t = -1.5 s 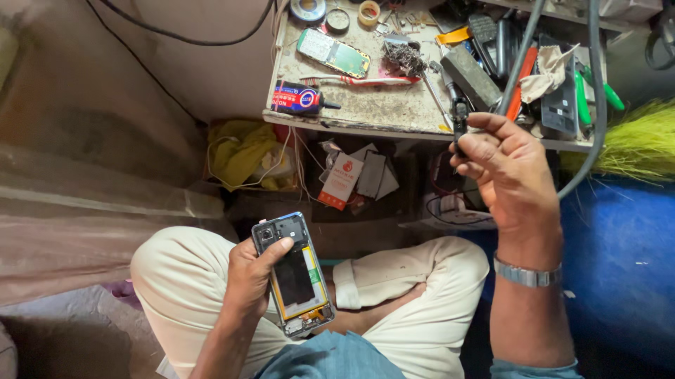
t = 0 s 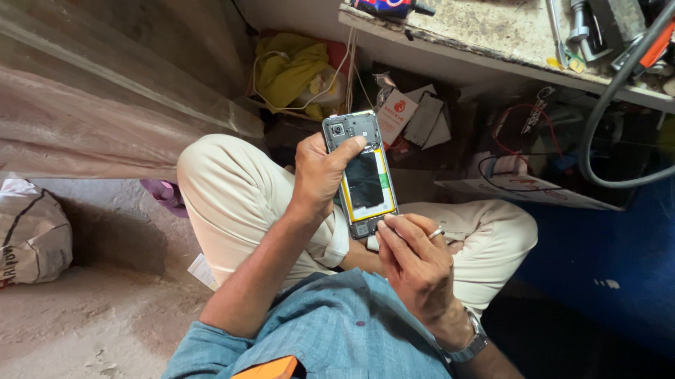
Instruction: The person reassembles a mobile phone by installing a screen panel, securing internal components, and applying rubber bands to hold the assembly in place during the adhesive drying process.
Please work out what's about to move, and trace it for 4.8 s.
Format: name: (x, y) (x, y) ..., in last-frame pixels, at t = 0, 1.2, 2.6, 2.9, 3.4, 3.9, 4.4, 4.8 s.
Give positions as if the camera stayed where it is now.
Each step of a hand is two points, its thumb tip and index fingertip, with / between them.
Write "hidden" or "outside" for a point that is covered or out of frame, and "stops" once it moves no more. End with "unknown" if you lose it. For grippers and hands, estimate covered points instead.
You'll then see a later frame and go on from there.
smartphone with back cover removed: (361, 174) (350, 166) (368, 241) (373, 240) (379, 238) (391, 238) (397, 233) (399, 232)
small black speaker module: (369, 226) (381, 213) (390, 197) (390, 197) (393, 193) (399, 190) (406, 187) (408, 187)
left hand: (362, 140)/(368, 137) (339, 136)/(339, 129) (375, 186)/(382, 198) (380, 190)/(382, 196) (385, 185)/(389, 194) (386, 186)/(397, 196) (388, 187)/(400, 196) (390, 181)/(403, 196)
right hand: (383, 237)/(383, 222) (379, 238)/(409, 202) (407, 209)/(395, 200) (407, 206)/(399, 200) (409, 197)/(401, 195) (419, 189)/(410, 188) (425, 190)/(416, 189) (427, 192)/(419, 192)

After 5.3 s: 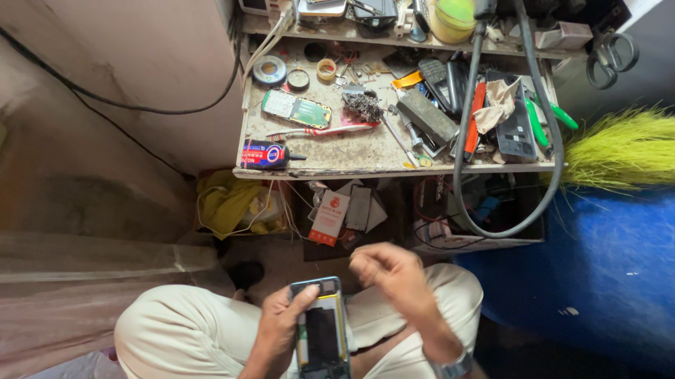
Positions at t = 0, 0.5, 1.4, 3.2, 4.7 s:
smartphone with back cover removed: (321, 334) (255, 321) (273, 308) hidden (288, 294)
small black speaker module: (317, 288) (244, 277) (267, 274) hidden (285, 284)
left hand: (313, 293)/(322, 297) (239, 281)/(252, 281) (261, 276)/(271, 277) (282, 276)/(288, 274) (284, 281)/(290, 278)
right hand: (356, 263)/(353, 255) (394, 151)/(397, 146) (405, 122)/(403, 119) outside (408, 30)/(414, 27)

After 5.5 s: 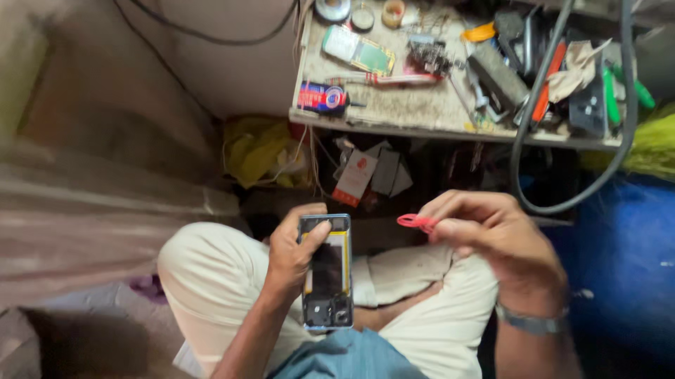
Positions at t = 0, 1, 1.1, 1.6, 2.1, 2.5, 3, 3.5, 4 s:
smartphone with back cover removed: (326, 272) (342, 294) (341, 293) (341, 295) (339, 303) (339, 306) (344, 316) (332, 280) (325, 256)
small black speaker module: (328, 224) hidden hidden hidden (340, 256) (337, 255) (332, 254) (327, 252) (312, 210)
red rubber band: (417, 221) (346, 244) (346, 242) (349, 252) (403, 243) (365, 265) (364, 306) (348, 263) (338, 243)
left hand: (326, 227)/(325, 212) (347, 246)/(350, 235) (346, 246)/(348, 236) (346, 249)/(350, 240) (344, 261)/(321, 214) (350, 277)/(326, 227) (351, 302)/(319, 246) (330, 254)/(278, 204) (316, 211)/(277, 176)
right hand: (445, 225)/(434, 221) (347, 254)/(350, 243) (350, 248)/(351, 241) (362, 258)/(349, 260) (397, 259)/(394, 226) (356, 283)/(358, 257) (351, 330)/(359, 293) (350, 314)/(344, 312) (356, 291)/(346, 291)

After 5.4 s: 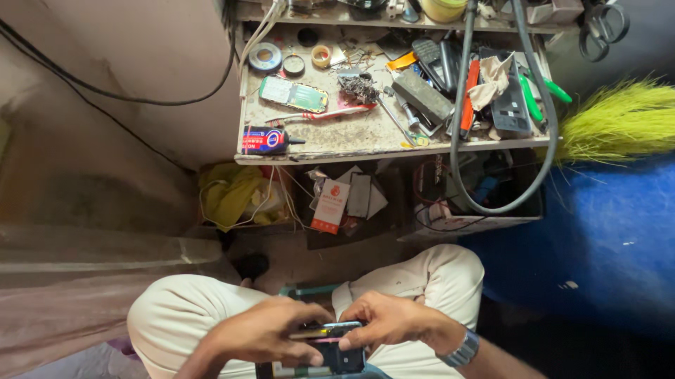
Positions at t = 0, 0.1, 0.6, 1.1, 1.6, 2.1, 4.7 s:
smartphone with back cover removed: (313, 350) (321, 352) (303, 286) (309, 272) (313, 275) (315, 283) (308, 259)
small black speaker module: hidden hidden hidden (311, 317) (314, 319) (317, 330) hidden
red rubber band: (322, 340) (331, 344) (295, 270) (297, 262) (301, 261) (303, 281) (298, 244)
left hand: (318, 355)/(322, 321) (326, 360)/(328, 334) (301, 272)/(313, 258) (308, 244)/(311, 242) (312, 249)/(312, 250) (316, 247)/(318, 240) (306, 249)/(300, 236)
right hand: (344, 347)/(344, 348) (345, 349)/(350, 349) (365, 261)/(358, 256) (367, 260)/(357, 257) (343, 240)/(335, 231) (333, 239)/(330, 237) outside

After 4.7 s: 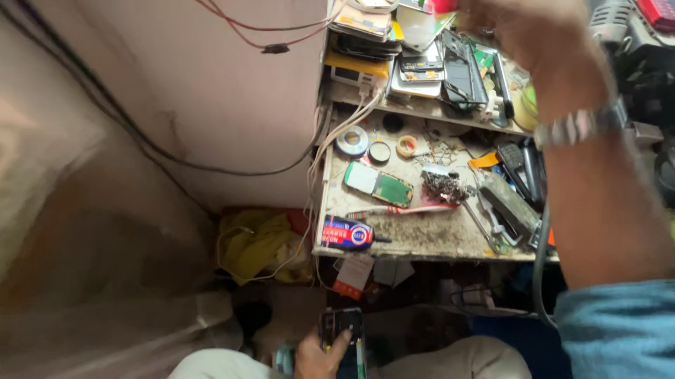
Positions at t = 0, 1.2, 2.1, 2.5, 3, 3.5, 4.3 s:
smartphone with back cover removed: (344, 347) (346, 377) outside outside outside outside outside
red rubber band: (333, 328) (337, 354) (329, 374) outside outside outside outside
red rubber band: hidden (414, 157) (417, 223) outside outside outside outside
bunch of red rubber bands: (443, 5) (396, 200) stops
left hand: (343, 336)/(335, 318) (350, 345)/(348, 336) (343, 364)/(317, 320) outside/(373, 378) outside outside outside/(315, 357)
right hand: (449, 6)/(448, 6) (413, 160)/(412, 154) (419, 227)/(420, 216) outside/(388, 371) outside outside outside

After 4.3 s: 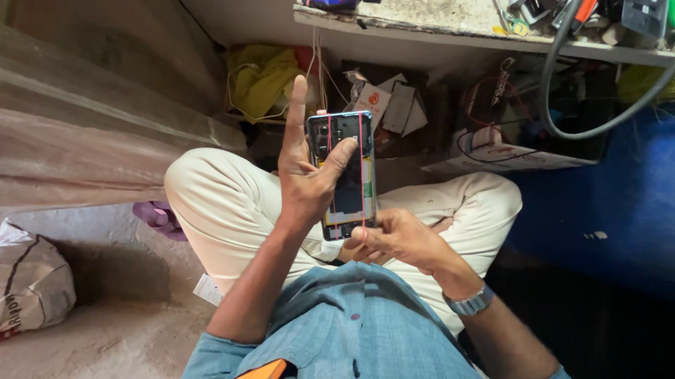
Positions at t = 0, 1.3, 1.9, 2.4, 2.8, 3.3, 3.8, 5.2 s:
smartphone with back cover removed: (344, 176) (328, 155) (321, 178) (309, 185) (303, 180) (347, 159) (341, 167) (371, 220)
small black speaker module: (347, 231) (332, 206) (321, 224) (311, 228) (307, 223) (348, 209) (344, 216) hidden
red rubber band: (331, 174) (315, 145) (308, 168) (296, 177) (292, 171) (338, 134) (331, 144) (373, 234)
red rubber band: (363, 177) (344, 147) (335, 176) (322, 185) (318, 178) (366, 134) (358, 161) (381, 212)
red rubber band: hidden hidden hidden outside outside (362, 158) (359, 180) hidden
left hand: (353, 143)/(296, 78) (331, 154)/(331, 141) (324, 175)/(328, 163) (312, 183)/(315, 170) (308, 175)/(307, 156) (357, 172)/(357, 148) (347, 167)/(355, 159) (378, 220)/(375, 214)
right hand: (359, 234)/(353, 241) (358, 202)/(350, 192) (437, 116)/(434, 106) outside outside (372, 162)/(376, 155) (369, 207)/(360, 177) (425, 208)/(419, 190)

